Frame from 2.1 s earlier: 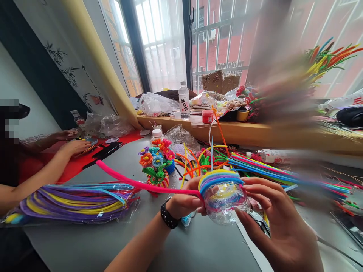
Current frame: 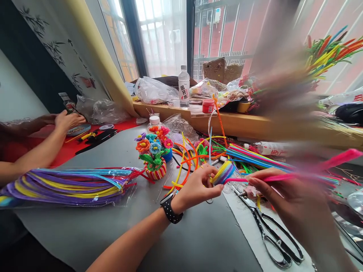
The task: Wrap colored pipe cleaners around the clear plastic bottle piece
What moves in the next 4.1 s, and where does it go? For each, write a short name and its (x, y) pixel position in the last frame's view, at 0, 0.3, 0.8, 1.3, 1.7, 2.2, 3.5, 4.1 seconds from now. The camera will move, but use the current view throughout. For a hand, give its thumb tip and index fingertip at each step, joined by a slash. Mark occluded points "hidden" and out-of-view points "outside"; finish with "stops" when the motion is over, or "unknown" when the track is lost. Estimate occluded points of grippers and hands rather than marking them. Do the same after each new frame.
clear plastic bottle piece wrapped with colored pipe cleaners: (225, 174) (225, 175) (226, 183) (226, 176) (227, 175) (231, 178) (238, 188) (239, 189)
pink pipe cleaner: (295, 176) (293, 176) (271, 169) (269, 169) (272, 167) (275, 163) (275, 164) (273, 162)
left hand: (225, 188)/(220, 182) (227, 189)/(221, 184) (235, 198)/(222, 193) (232, 188)/(227, 188) (232, 190)/(226, 187) (232, 197)/(225, 193) (229, 205)/(227, 206) (229, 202)/(227, 208)
right hand: (252, 180)/(251, 183) (255, 181)/(253, 184) (242, 183)/(242, 181) (244, 177)/(245, 178) (244, 175)/(247, 178) (250, 175)/(254, 174) (260, 176)/(258, 176) (260, 177)/(252, 170)

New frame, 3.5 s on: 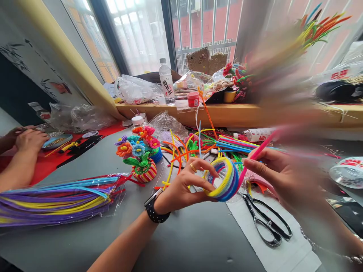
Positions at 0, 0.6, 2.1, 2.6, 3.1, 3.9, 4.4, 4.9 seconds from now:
clear plastic bottle piece wrapped with colored pipe cleaners: (225, 180) (225, 181) (214, 170) (215, 172) (217, 173) (219, 176) stops
pink pipe cleaner: (258, 151) (255, 150) (256, 160) (250, 148) (251, 146) (257, 157) (261, 161) (264, 163)
left hand: (217, 199)/(215, 200) (216, 196)/(215, 202) (222, 188)/(224, 175) (220, 188)/(218, 182) (222, 192)/(221, 187) (222, 196)/(225, 189) stops
right hand: (244, 165)/(244, 165) (244, 166)/(237, 160) (228, 173)/(229, 172) (231, 172)/(231, 168) (233, 171)/(235, 167) (239, 182)/(233, 171) (237, 183)/(235, 175) (236, 183)/(234, 175)

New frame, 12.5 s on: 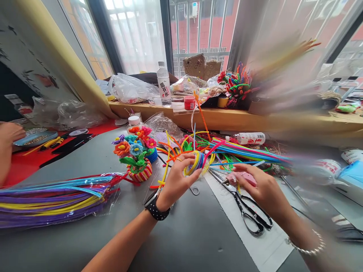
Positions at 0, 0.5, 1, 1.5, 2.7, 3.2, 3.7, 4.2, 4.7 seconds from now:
pink pipe cleaner: (213, 149) (210, 142) (201, 142) (196, 147) (188, 151) (188, 151) (202, 160) (229, 187) (229, 177)
pink hot glue gun: (244, 178) (254, 180) stops
left hand: (202, 170)/(201, 167) (202, 170)/(205, 163) (203, 166)/(203, 163) (206, 168)/(207, 164) (205, 167)/(206, 162) (205, 167)/(206, 163) (207, 170)/(206, 168) (209, 175)/(204, 177) (209, 178)/(204, 184)
right hand: (237, 175)/(235, 168) (200, 181)/(208, 152) (203, 176)/(209, 151) (207, 172)/(210, 148) (206, 175)/(207, 151) (205, 178)/(206, 152) (206, 183)/(210, 151) (217, 174)/(213, 168) (219, 172)/(215, 170)

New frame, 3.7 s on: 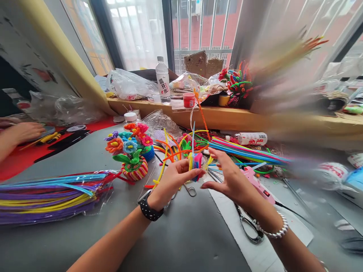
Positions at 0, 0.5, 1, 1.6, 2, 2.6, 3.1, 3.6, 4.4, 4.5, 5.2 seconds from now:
pink pipe cleaner: (199, 160) (227, 190) (227, 179) (225, 181) (228, 174) (234, 189) (236, 191) (231, 204) (231, 202) (231, 202) (232, 195)
left hand: (204, 171)/(203, 168) (205, 176)/(201, 178) (206, 179)/(200, 185) (204, 180)/(202, 184) (204, 182)/(203, 184) (203, 182)/(201, 184) (202, 182)/(200, 183) (202, 185)/(200, 185) (201, 184)/(200, 182) (201, 184)/(201, 182) (201, 182)/(203, 179)
right hand: (202, 184)/(208, 150) (214, 175)/(210, 169) (216, 173)/(213, 171) (216, 173)/(213, 170) (215, 175)/(212, 171) (218, 177)/(215, 173) (218, 179)/(216, 173) (225, 185)/(218, 181) (219, 180)/(214, 174) (217, 181)/(214, 175) (216, 177)/(214, 173)

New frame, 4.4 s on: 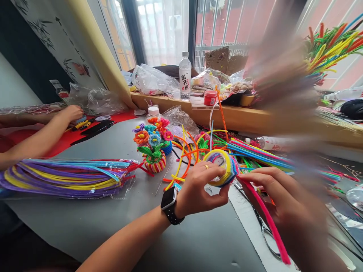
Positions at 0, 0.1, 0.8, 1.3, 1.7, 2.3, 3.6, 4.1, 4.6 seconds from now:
clear plastic bottle piece wrapped with colored pipe cleaners: (221, 168) (221, 167) (221, 167) (219, 166) (218, 166) (219, 163) (230, 166) (223, 174) (216, 164)
pink pipe cleaner: (265, 211) (264, 211) (264, 203) (249, 196) (249, 183) (219, 154) (240, 136) (224, 147) (203, 150)
left hand: (226, 186)/(227, 183) (226, 185)/(227, 184) (225, 183)/(227, 180) (224, 180)/(224, 178) (226, 177)/(226, 177) (224, 167)/(225, 163) (214, 155)/(218, 156) (223, 165)/(226, 171) (223, 165)/(220, 166)
right hand: (250, 184)/(243, 177) (246, 185)/(243, 178) (245, 180)/(242, 176) (245, 182)/(242, 174) (243, 180)/(241, 172) (228, 185)/(237, 157) (234, 179)/(231, 159) (228, 186)/(226, 161) (267, 200)/(268, 199)

